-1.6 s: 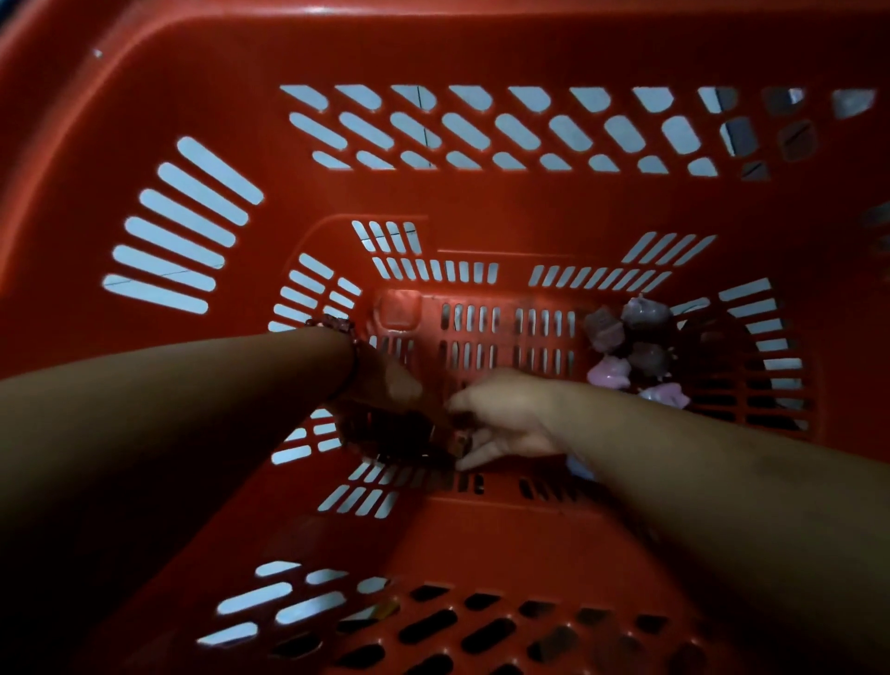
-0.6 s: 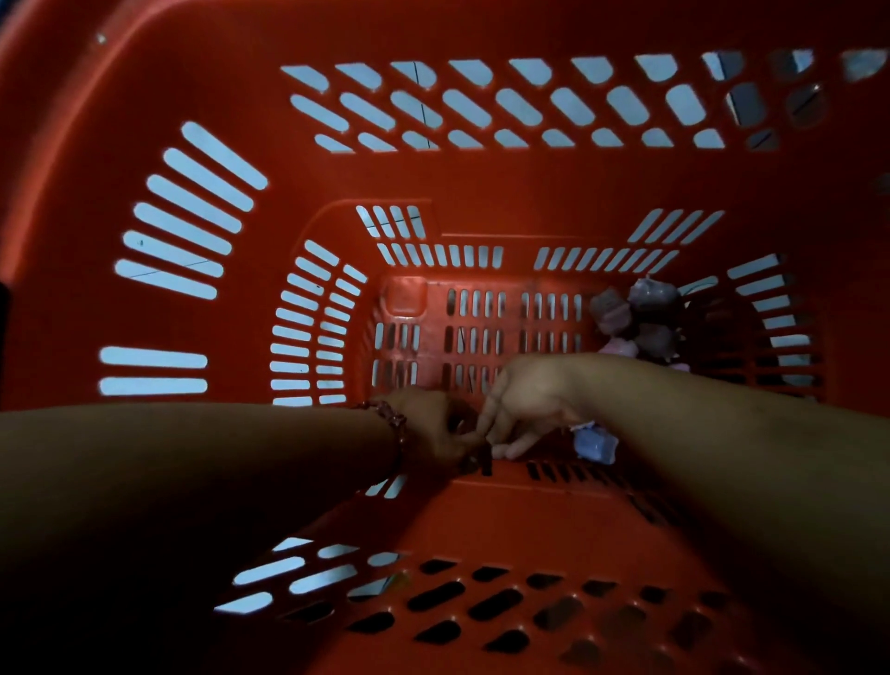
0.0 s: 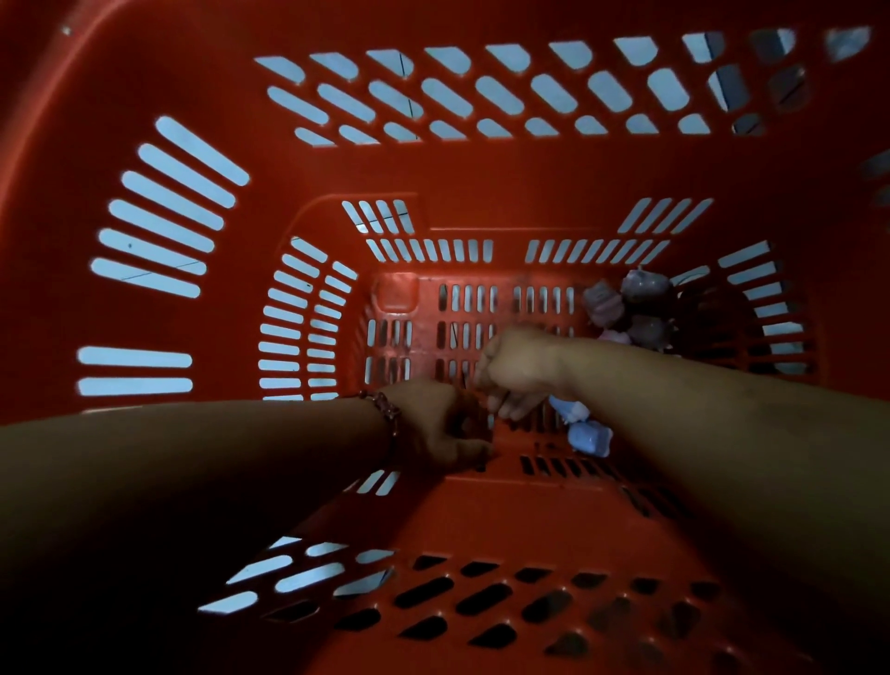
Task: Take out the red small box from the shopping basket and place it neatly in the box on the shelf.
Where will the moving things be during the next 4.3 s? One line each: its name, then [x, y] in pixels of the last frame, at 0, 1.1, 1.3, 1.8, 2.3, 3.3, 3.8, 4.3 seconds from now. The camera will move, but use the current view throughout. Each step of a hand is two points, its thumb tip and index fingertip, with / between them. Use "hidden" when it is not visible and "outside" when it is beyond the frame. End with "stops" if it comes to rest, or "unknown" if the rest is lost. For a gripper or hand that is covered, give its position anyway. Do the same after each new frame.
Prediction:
bunch of small red erasers: [470, 422] [425, 366] [424, 333] hidden hidden hidden hidden hidden
left hand: [492, 446]/[477, 435] [457, 375]/[461, 374] [473, 339]/[442, 347] unknown
right hand: [484, 377]/[484, 386] [520, 309]/[521, 326] [580, 297]/[568, 311] unknown

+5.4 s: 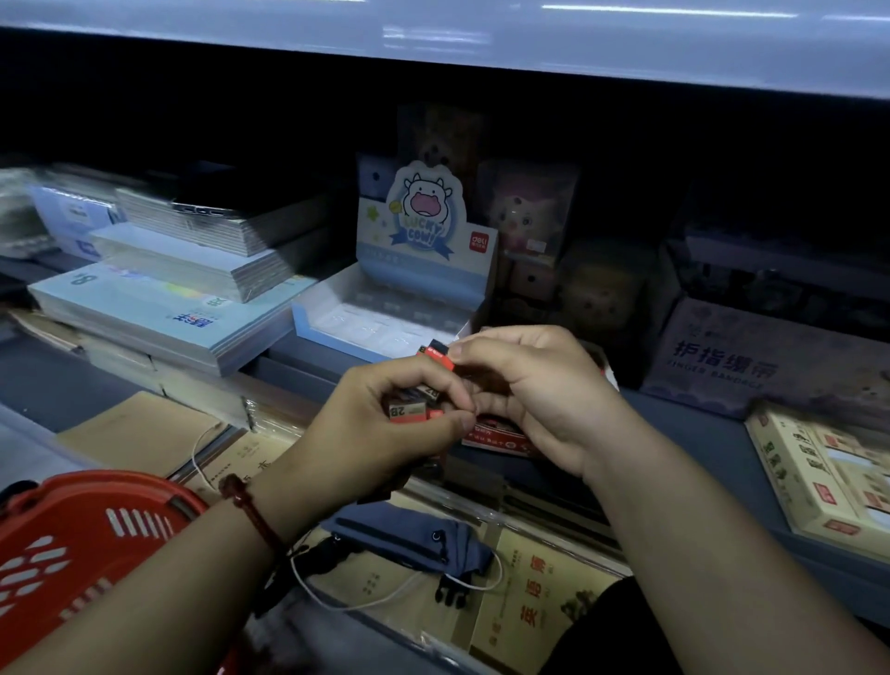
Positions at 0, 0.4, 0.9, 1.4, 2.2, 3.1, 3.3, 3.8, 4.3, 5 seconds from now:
bunch of small red erasers: [413, 408] [426, 416] [415, 402] [425, 410] [423, 409] [428, 415] [428, 414] [418, 432] [396, 428] [404, 429]
small red eraser: [439, 356] [454, 364] [505, 355] [491, 348] stops
small red eraser: hidden hidden hidden hidden hidden hidden hidden hidden [430, 377] [559, 352]
left hand: [478, 417]/[468, 407] [481, 435]/[469, 419] [468, 409]/[455, 406] [480, 411]/[482, 369] [473, 418]/[462, 411] [480, 425]/[459, 423] [478, 420]/[458, 422] [442, 364]/[434, 400] [406, 348]/[425, 378] [418, 355]/[428, 375]
right hand: [452, 357]/[445, 365] [458, 363]/[449, 371] [511, 331]/[509, 339] [487, 356]/[494, 342] [523, 357]/[509, 348] [529, 338]/[547, 351] [513, 339]/[527, 363] [526, 339]/[530, 349] [447, 360]/[442, 357] [578, 329]/[575, 350]

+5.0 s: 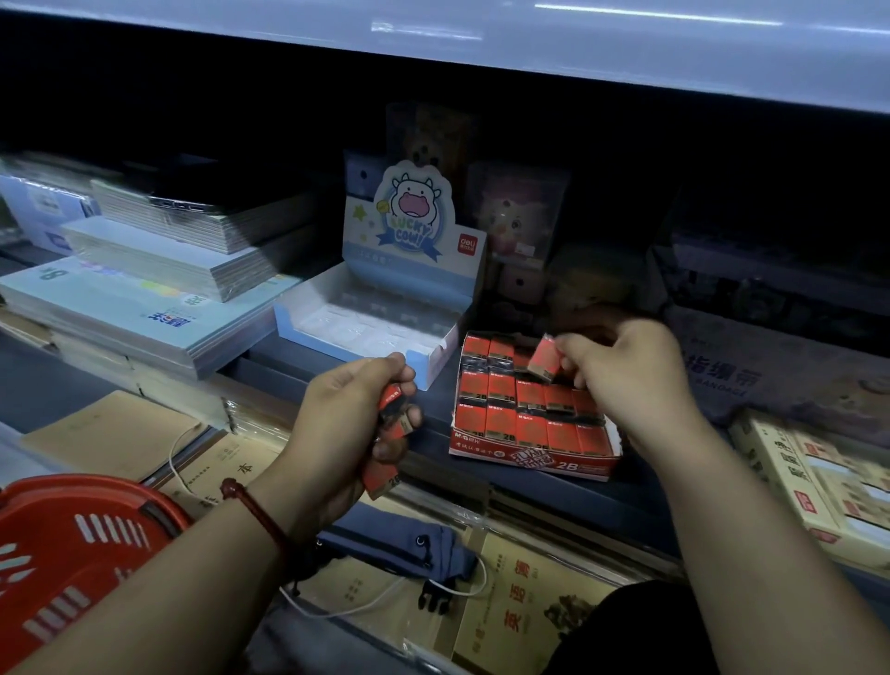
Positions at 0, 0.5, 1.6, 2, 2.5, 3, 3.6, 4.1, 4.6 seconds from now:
bunch of small red erasers: [388, 434] [398, 436] [392, 437] [380, 439] [388, 430] [402, 437] [403, 437] [382, 459] [386, 451]
small red eraser: [547, 358] [528, 363] hidden hidden hidden [527, 357] hidden hidden hidden
small red eraser: hidden hidden hidden [374, 396] [505, 348] [557, 360] hidden hidden hidden
small red eraser: hidden hidden hidden hidden [389, 397] [403, 404] [407, 403] [408, 421] [475, 347]
small red eraser: hidden hidden hidden hidden [379, 470] [394, 479] [390, 478] [372, 494] [373, 483]
left hand: [403, 359]/[414, 380] [417, 363]/[429, 388] [408, 358]/[423, 387] [361, 329]/[424, 375] [361, 328]/[424, 366] [384, 338]/[433, 374] [374, 326]/[436, 366] [380, 320]/[438, 366] [368, 322]/[424, 367]
right hand: [566, 335]/[563, 355] [525, 369]/[520, 343] [470, 344]/[484, 315] [390, 410]/[377, 379] [525, 336]/[511, 320] [556, 344]/[565, 359] [461, 370]/[450, 348] [401, 435]/[388, 416] [480, 348]/[478, 316]

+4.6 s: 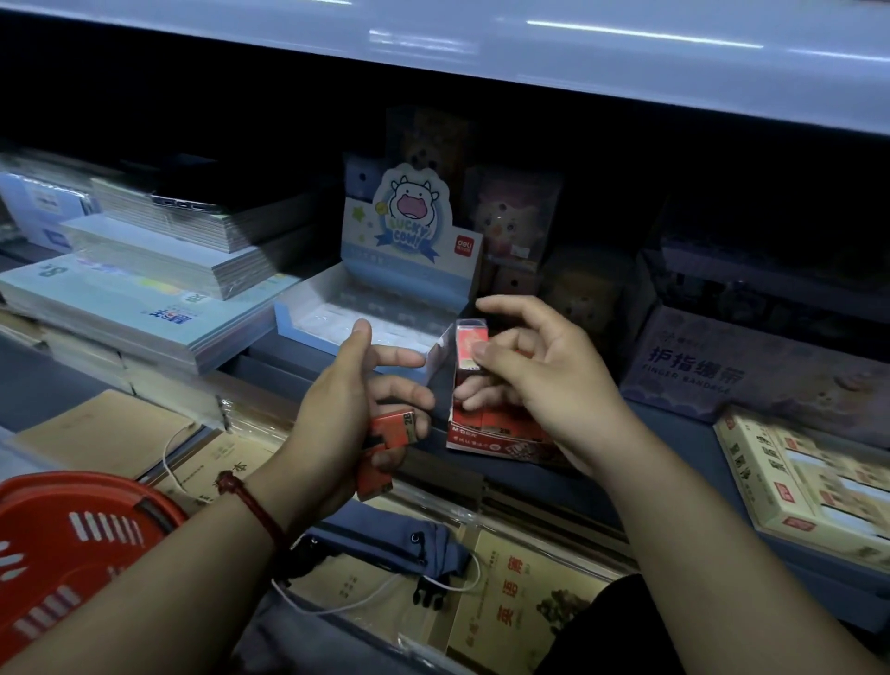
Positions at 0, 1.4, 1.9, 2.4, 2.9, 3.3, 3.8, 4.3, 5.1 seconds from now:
red cardboard eraser display box: [512, 415] [512, 415] [512, 415] [512, 415] [512, 415] [512, 415] [512, 415] [560, 408] [573, 413]
small red eraser: [394, 429] [399, 424] [472, 350] [483, 389] hidden hidden hidden hidden hidden
small red eraser: [373, 476] [381, 470] [372, 460] [368, 441] [383, 427] [479, 363] [500, 373] hidden hidden
left hand: [369, 320]/[422, 365] [370, 320]/[421, 356] [357, 314]/[405, 349] [337, 315]/[392, 341] [342, 305]/[401, 327] [396, 300]/[419, 313] [507, 409]/[478, 361] [470, 423]/[467, 395] [472, 433]/[470, 369]
right hand: [477, 345]/[475, 315] [442, 384]/[431, 366] [473, 346]/[482, 350] [468, 380]/[482, 397] [417, 404]/[426, 408] [490, 363]/[504, 351] [518, 360]/[525, 369] [557, 402]/[560, 357] [566, 398]/[561, 354]

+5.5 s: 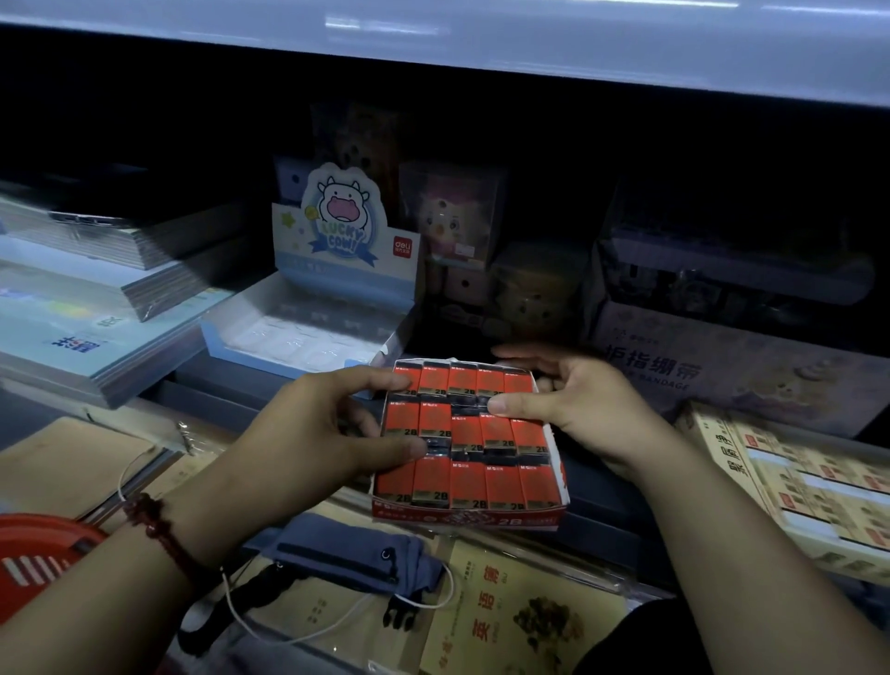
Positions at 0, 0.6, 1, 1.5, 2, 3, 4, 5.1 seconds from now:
red cardboard eraser display box: [469, 445] [467, 445] [469, 445] [471, 440] [472, 437] [489, 453] stops
left hand: [424, 452]/[418, 378] [420, 445]/[416, 378] [401, 377]/[418, 354] [380, 320]/[426, 326] [403, 383]/[430, 337] [439, 466]/[456, 343] [467, 474]/[483, 374] [445, 465]/[439, 336]
right hand: [487, 409]/[490, 357] [481, 407]/[472, 354] [515, 338]/[499, 350] [535, 328]/[504, 348] [506, 379]/[504, 354] [519, 423]/[514, 361] [500, 421]/[488, 373] [508, 421]/[507, 371]

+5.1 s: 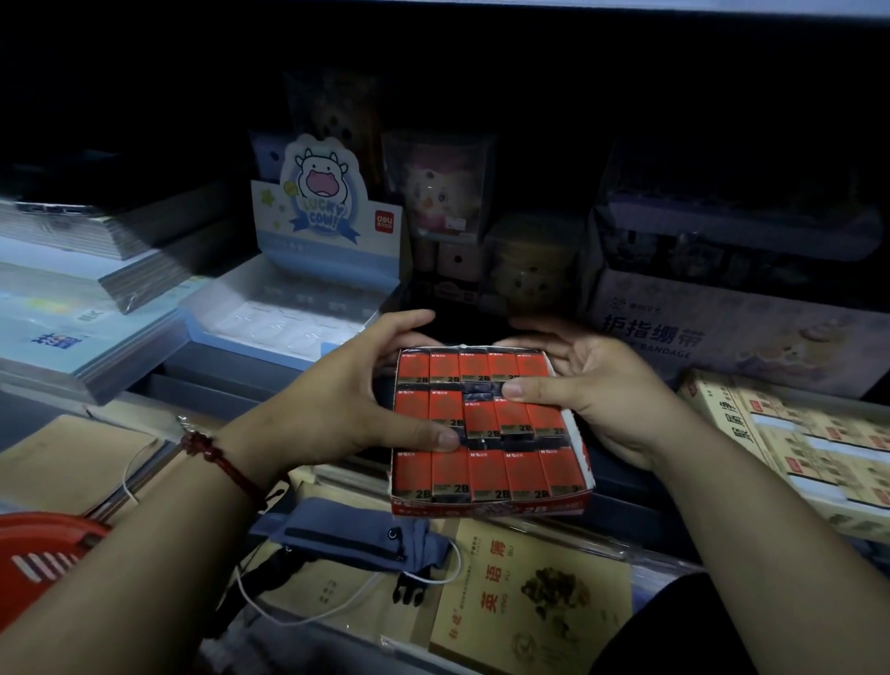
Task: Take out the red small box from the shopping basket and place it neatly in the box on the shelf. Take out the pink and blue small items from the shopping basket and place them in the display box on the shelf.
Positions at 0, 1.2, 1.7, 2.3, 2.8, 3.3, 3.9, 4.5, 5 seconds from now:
red cardboard eraser display box: [485, 431] [485, 432] [491, 447] [487, 444] [487, 427] [489, 418] [479, 396] [463, 386] [428, 437]
left hand: [444, 446]/[432, 314] [447, 447]/[446, 324] [417, 519]/[411, 407] [409, 505]/[437, 449] [411, 486]/[426, 430] [417, 472]/[404, 393] [403, 413]/[407, 368] [397, 391]/[386, 348] [43, 601]/[11, 490]
right hand: [507, 397]/[504, 347] [508, 390]/[506, 333] [544, 546]/[514, 402] [542, 527]/[514, 416] [539, 504]/[517, 405] [537, 492]/[520, 392] [505, 445]/[514, 362] [485, 426]/[509, 341] [52, 582]/[44, 452]

